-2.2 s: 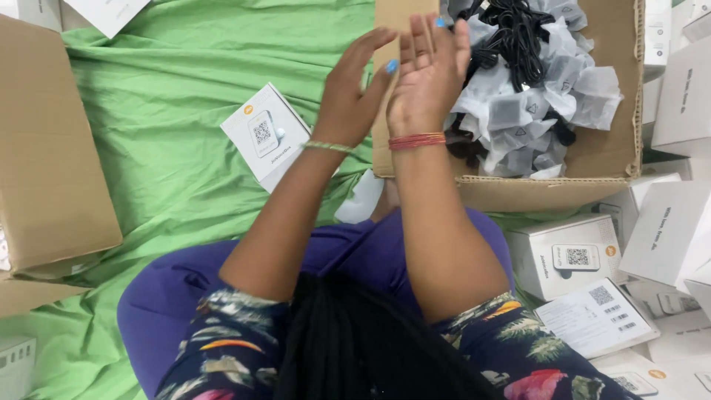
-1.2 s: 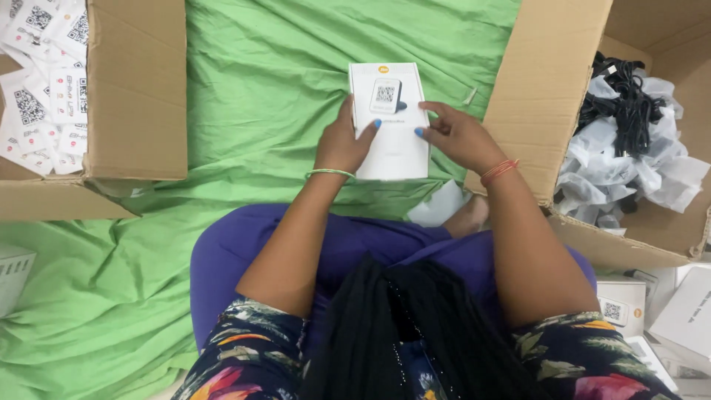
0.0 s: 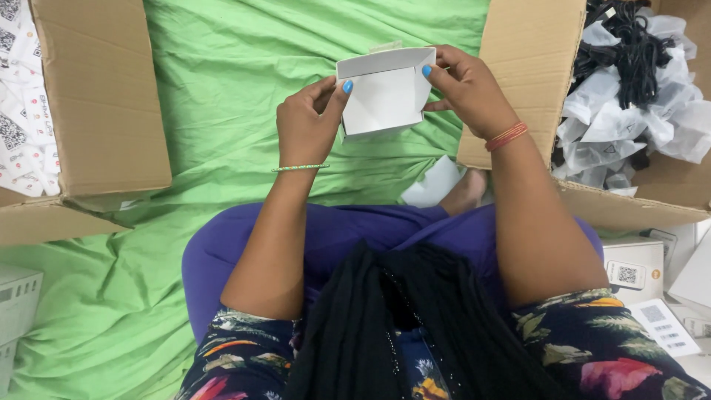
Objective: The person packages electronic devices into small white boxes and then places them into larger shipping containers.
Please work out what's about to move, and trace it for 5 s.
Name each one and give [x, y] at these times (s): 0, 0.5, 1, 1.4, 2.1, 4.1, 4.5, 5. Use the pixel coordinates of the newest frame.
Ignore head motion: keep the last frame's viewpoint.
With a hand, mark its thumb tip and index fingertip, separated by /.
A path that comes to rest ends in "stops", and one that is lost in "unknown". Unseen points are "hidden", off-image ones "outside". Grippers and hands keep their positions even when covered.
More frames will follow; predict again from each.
white JioVoiceBox box: [384, 92] [388, 90] [388, 91] [386, 96] [380, 74] outside hidden hidden
left hand: [349, 84]/[335, 77] [348, 87]/[338, 77] [348, 87]/[341, 77] [364, 109]/[333, 54] [343, 90]/[338, 89] outside [681, 278]/outside [130, 237]/[81, 219]
right hand: [427, 71]/[416, 53] [434, 70]/[415, 51] [437, 67]/[422, 48] [419, 93]/[410, 62] [429, 101]/[424, 85] outside outside [219, 320]/[183, 304]

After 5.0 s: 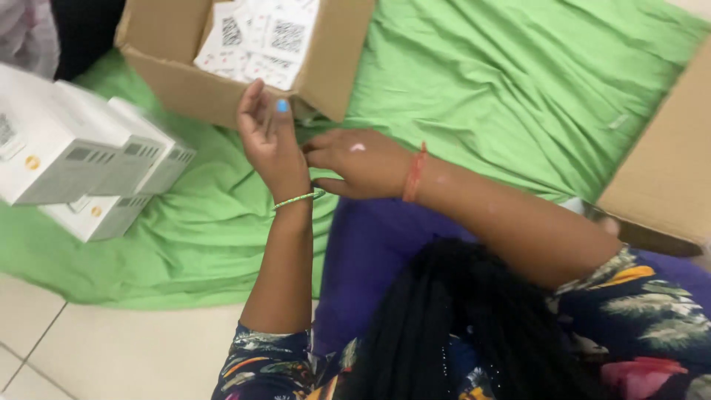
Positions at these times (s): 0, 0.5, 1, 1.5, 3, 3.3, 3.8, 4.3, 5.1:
white JioVoiceBox box: [47, 139] [47, 139] [47, 139] [38, 116] [564, 35] [602, 24] [527, 74] [552, 63] [558, 59]
stack of white boxes: [117, 178] [117, 178] [51, 197] [56, 183] [243, 174] stops
left hand: [289, 104]/[266, 81] outside outside outside [518, 20]/outside [566, 33]/outside [526, 81]/[515, 35] [521, 76]/[550, 60] [554, 45]/[567, 19]
right hand: [322, 188]/[304, 166] [242, 196]/[232, 172] [183, 124]/[191, 112] [118, 86]/[135, 70] outside [658, 59]/[618, 53] [562, 97]/[521, 127] [625, 69]/[598, 72] [536, 123]/[545, 104]

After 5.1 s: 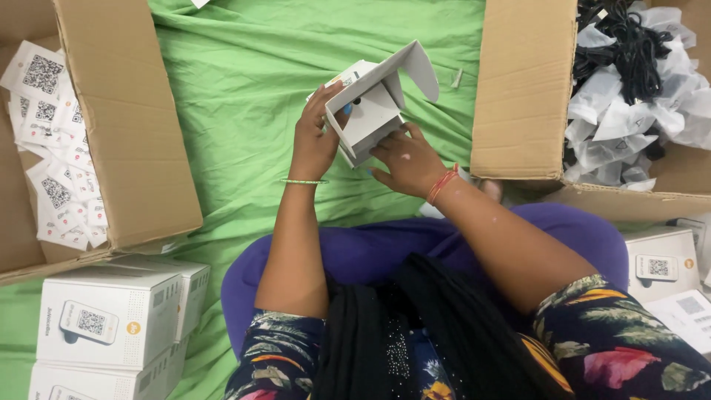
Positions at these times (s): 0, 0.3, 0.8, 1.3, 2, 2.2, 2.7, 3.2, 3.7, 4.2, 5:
white JioVoiceBox box: [364, 109] [365, 100] [376, 95] [371, 94] [388, 105] [399, 93] [399, 93] [379, 124] [366, 123] [366, 121] [374, 128]
wrapped charger with black cable: hidden hidden hidden hidden [518, 67] [527, 21] hidden hidden hidden hidden hidden
left hand: [346, 111]/[344, 87] [346, 98]/[338, 78] [349, 100]/[340, 77] [344, 96]/[335, 73] [359, 157]/[387, 121] [503, 73]/[499, 26] [629, 35]/[636, 6] [347, 151]/[309, 132] [340, 127]/[324, 121] [307, 109]/[310, 95] [344, 119]/[333, 100]
right hand: [376, 174]/[375, 152] [377, 141]/[368, 111] [345, 121]/[343, 100] [356, 125]/[352, 102] [507, 104]/[503, 59] [516, 38]/[516, 29] [698, 3]/outside [406, 105]/[414, 69] [429, 111]/[426, 84] [406, 98]/[416, 94] [409, 133]/[389, 88]

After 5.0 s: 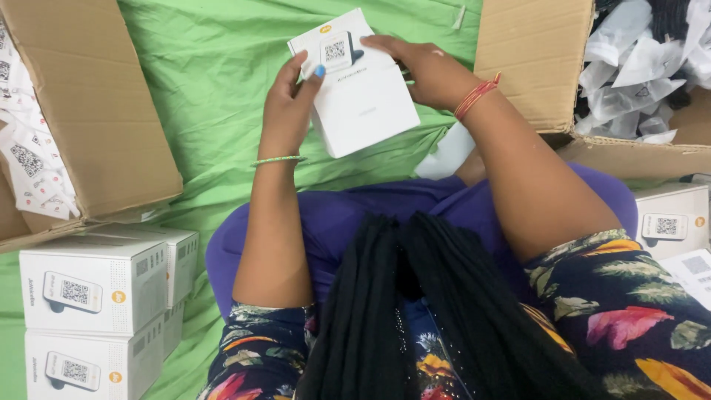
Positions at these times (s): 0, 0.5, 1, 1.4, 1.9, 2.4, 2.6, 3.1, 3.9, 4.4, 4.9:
white JioVoiceBox box: [351, 83] [353, 77] [355, 58] [361, 56] [362, 65] [349, 62] [355, 59] [345, 61] outside outside outside
left hand: [318, 74]/[307, 53] [348, 108]/[302, 64] [311, 57]/[308, 53] [315, 59]/[314, 67] [303, 69]/[296, 44] [328, 78]/[309, 60] [307, 68]/[308, 71] [322, 76]/[310, 61] outside outside outside
right hand: [390, 87]/[365, 35] [395, 126]/[373, 47] [406, 64]/[394, 12] [408, 59]/[395, 36] [400, 100]/[382, 26] [389, 86]/[398, 3] [409, 68]/[400, 13] [376, 99]/[382, 36] outside unknown

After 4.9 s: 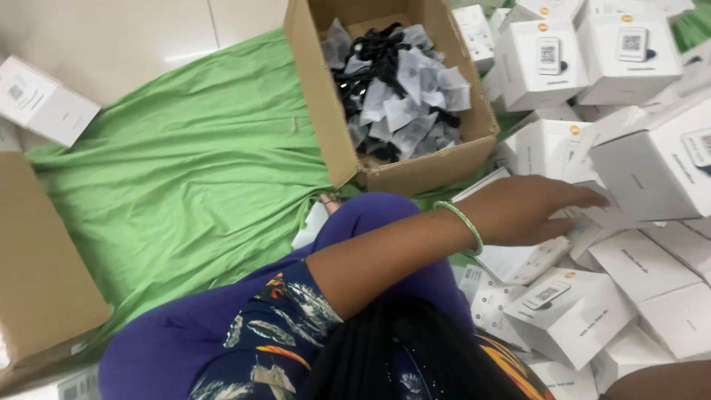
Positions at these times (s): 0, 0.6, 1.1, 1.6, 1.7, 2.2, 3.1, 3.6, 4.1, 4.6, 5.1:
white JioVoiceBox box: outside outside outside outside outside outside [88, 142] [150, 155] [149, 162] stops
left hand: [573, 224]/[605, 200] [350, 96]/[353, 76] [309, 115]/[313, 98] [147, 189]/[141, 174] [106, 220]/[94, 207] outside [142, 180]/[97, 186] [195, 190]/[164, 176] [211, 171]/[150, 166] [222, 183]/[172, 157] [223, 188]/[176, 159]
right hand: [643, 234]/[644, 233] [416, 202]/[414, 203] [424, 226]/[421, 226] [350, 177]/[336, 177] [259, 161]/[250, 158] [74, 398]/[86, 357] [175, 166]/[201, 125] [204, 162]/[213, 158] [227, 156]/[244, 140] [229, 136]/[235, 130] [227, 130]/[238, 135]

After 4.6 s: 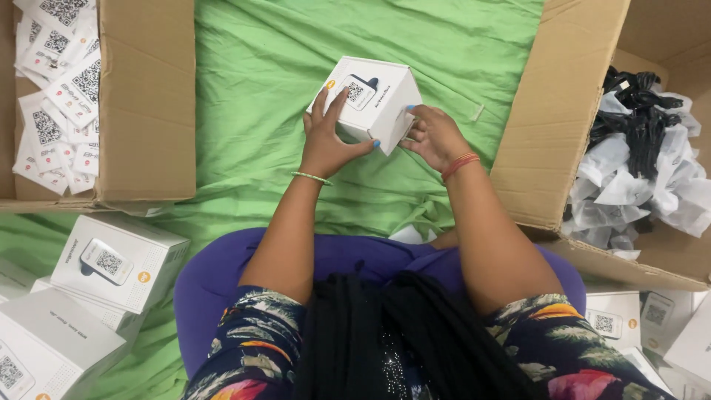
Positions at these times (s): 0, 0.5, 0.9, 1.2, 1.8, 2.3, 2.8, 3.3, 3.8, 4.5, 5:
white JioVoiceBox box: [367, 102] [372, 108] [380, 128] [375, 128] [374, 115] [366, 108] [385, 108] [384, 112] [396, 119] [404, 144] [455, 151]
wrapped charger with black cable: hidden hidden hidden hidden hidden hidden hidden hidden hidden [523, 190] [678, 131]
left hand: [374, 151]/[348, 89] [371, 156]/[351, 94] [371, 174]/[367, 110] [374, 179]/[379, 108] [363, 119]/[360, 101] [345, 108]/[337, 85] [365, 111]/[358, 73] [366, 105]/[363, 86] [390, 113]/[377, 96] [365, 176]/[388, 120] [677, 138]/[671, 114]
right hand: [413, 112]/[413, 104] [427, 111]/[423, 118] [435, 104]/[431, 109] [419, 118]/[438, 135] [427, 133]/[419, 133] [385, 166]/[369, 148] [394, 155]/[379, 120] [368, 138]/[368, 117] [396, 113]/[379, 96] [506, 208]/[498, 164] [673, 128]/[661, 118]

